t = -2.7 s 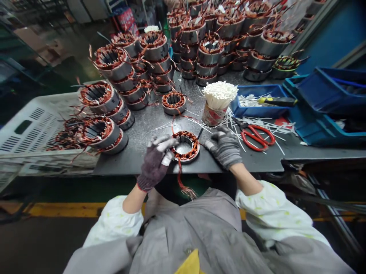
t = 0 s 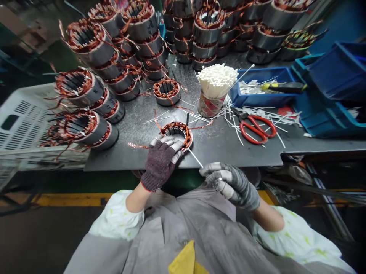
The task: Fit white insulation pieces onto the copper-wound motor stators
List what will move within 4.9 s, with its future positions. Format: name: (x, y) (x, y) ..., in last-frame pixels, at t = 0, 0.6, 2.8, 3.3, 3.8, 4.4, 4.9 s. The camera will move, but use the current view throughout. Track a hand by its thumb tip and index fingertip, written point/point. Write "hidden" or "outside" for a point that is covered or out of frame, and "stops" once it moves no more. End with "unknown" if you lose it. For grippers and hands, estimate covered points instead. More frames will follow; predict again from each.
copper-wound motor stator: (176, 139) (176, 139) (175, 137) (174, 138) (186, 146) (178, 144) (177, 143)
thin white insulation sleeve: (196, 158) (189, 151) (186, 144) (186, 147) (185, 133) (185, 118) (189, 117)
left hand: (180, 152)/(183, 144) (181, 144)/(177, 132) (184, 150)/(183, 145) (179, 152)/(179, 147) (183, 162)/(186, 155) (179, 160)/(184, 157) (179, 158)/(184, 153)
right hand: (216, 182)/(206, 182) (191, 153)/(190, 151) (188, 146)/(189, 151) (191, 148)/(187, 152) (199, 145)/(193, 140) (189, 144)/(185, 145) (256, 49)/(245, 61)

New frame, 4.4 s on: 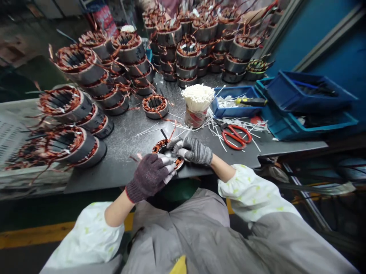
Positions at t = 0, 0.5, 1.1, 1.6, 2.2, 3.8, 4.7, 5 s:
thin white insulation sleeve: (173, 131) (177, 131) (181, 130) (184, 130) (183, 131) (183, 130) (181, 126) (184, 122)
thin white insulation sleeve: hidden (215, 95) (180, 169) (178, 162) (178, 162) (194, 163) (197, 148) (196, 143)
left hand: (171, 172)/(175, 168) (170, 169)/(174, 164) (170, 164)/(172, 159) (172, 161)/(174, 156) (174, 165)/(177, 157) (175, 161)/(175, 152) (163, 163)/(166, 164) (162, 171)/(169, 166)
right hand: (178, 155)/(175, 156) (224, 77)/(219, 85) (191, 182)/(187, 189) (177, 162)/(180, 162) (178, 161)/(178, 161) (198, 143)/(193, 142) (168, 158)/(169, 160) (173, 159)/(172, 157)

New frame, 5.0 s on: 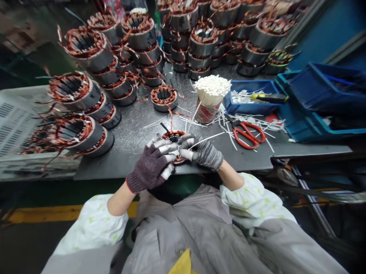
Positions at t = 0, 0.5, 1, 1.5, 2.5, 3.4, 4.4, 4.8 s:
copper-wound motor stator: (174, 148) (172, 149) (169, 144) (170, 143) (167, 143) (166, 144) (178, 146) (177, 146)
red-handled scissors: (245, 133) (245, 133) (245, 133) (245, 133) (245, 133) (245, 133) (240, 133) (254, 132)
thin white insulation sleeve: (194, 116) (169, 115) (169, 111) (168, 109) (169, 111) (169, 112) (192, 119) (190, 122)
thin white insulation sleeve: (206, 139) (197, 120) (193, 118) (194, 118) (193, 118) (193, 120) (213, 140) (209, 141)
thin white insulation sleeve: hidden hidden hidden (185, 166) (181, 156) (180, 155) (177, 147) (177, 143)
left hand: (169, 165)/(176, 160) (180, 163)/(183, 157) (172, 158)/(178, 150) (173, 156)/(175, 152) (175, 158)/(180, 150) (174, 156)/(176, 150) (175, 156)/(175, 149) (177, 157)/(176, 155)
right hand: (181, 153)/(179, 151) (217, 96)/(220, 95) unknown

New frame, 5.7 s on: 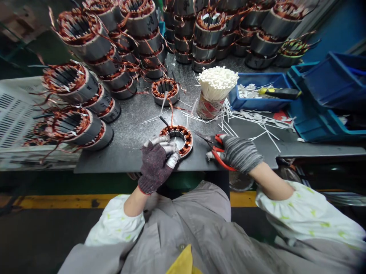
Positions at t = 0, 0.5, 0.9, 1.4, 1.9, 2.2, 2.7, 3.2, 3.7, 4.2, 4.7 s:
copper-wound motor stator: (176, 143) (176, 143) (174, 144) (163, 148) (48, 123) (47, 117) stops
copper-wound motor stator: (165, 91) (165, 91) (165, 91) (165, 91) (165, 91) (165, 91) (163, 92) (166, 118) (178, 141) (180, 143) (178, 140)
red-handled scissors: (218, 149) (214, 159) (226, 148) (263, 124) stops
left hand: (175, 153)/(175, 152) (163, 152)/(170, 146) (165, 153)/(170, 145) (175, 158)/(170, 149) (78, 125)/(64, 124) (119, 114)/(115, 104) (177, 99)/(179, 88) (178, 128)/(170, 123) (175, 158)/(181, 145) unknown
right hand: (206, 153)/(215, 144) (204, 165)/(211, 148) (217, 147)/(231, 145) (207, 157)/(200, 140) (194, 153)/(183, 138) (185, 138)/(183, 126) (194, 153)/(185, 141) (198, 139)/(197, 125) (205, 136)/(207, 133) (180, 158)/(175, 151) (177, 153)/(175, 151)

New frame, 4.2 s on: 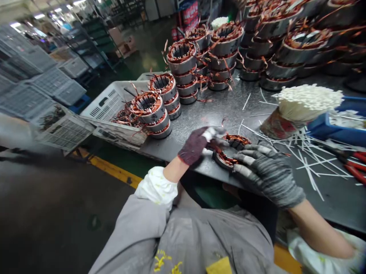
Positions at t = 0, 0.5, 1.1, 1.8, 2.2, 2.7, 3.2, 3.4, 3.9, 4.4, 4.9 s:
copper-wound motor stator: (232, 152) (232, 148) (227, 149) (228, 146) (227, 144) (228, 144) (230, 145) (227, 143) (227, 149) (223, 147) (238, 155)
thin white insulation sleeve: hidden hidden hidden (319, 145) (270, 165) (243, 162) (245, 161) (238, 156) (238, 159) (237, 161) (275, 167)
right hand: (234, 166)/(227, 157) (233, 160)/(229, 158) (340, 99)/(333, 104) (345, 154)/(347, 153) (283, 213)/(275, 205) (253, 174)/(243, 171) (247, 161)/(245, 163) (246, 160)/(240, 158) unknown

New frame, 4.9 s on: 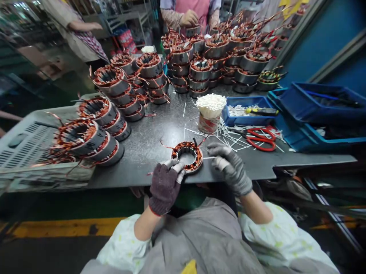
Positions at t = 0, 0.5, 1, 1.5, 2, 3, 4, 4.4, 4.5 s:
copper-wound motor stator: (187, 157) (181, 157) (178, 156) (176, 152) stops
thin white insulation sleeve: (208, 158) hidden hidden hidden hidden (192, 133) stops
thin white insulation sleeve: hidden hidden hidden (219, 121) (189, 167) (188, 164) stops
left hand: (182, 170)/(184, 163) (186, 173)/(188, 169) (178, 170)/(187, 165) (178, 162)/(181, 154) (181, 163)/(182, 159) (182, 159)/(179, 148) (185, 164)/(189, 158) stops
right hand: (207, 156)/(202, 152) (188, 157)/(186, 159) (218, 107)/(221, 107) (234, 120)/(232, 120) (201, 182)/(197, 187) (193, 165)/(191, 165) (191, 161)/(191, 162) (191, 163)/(190, 162) (189, 163)/(188, 162)

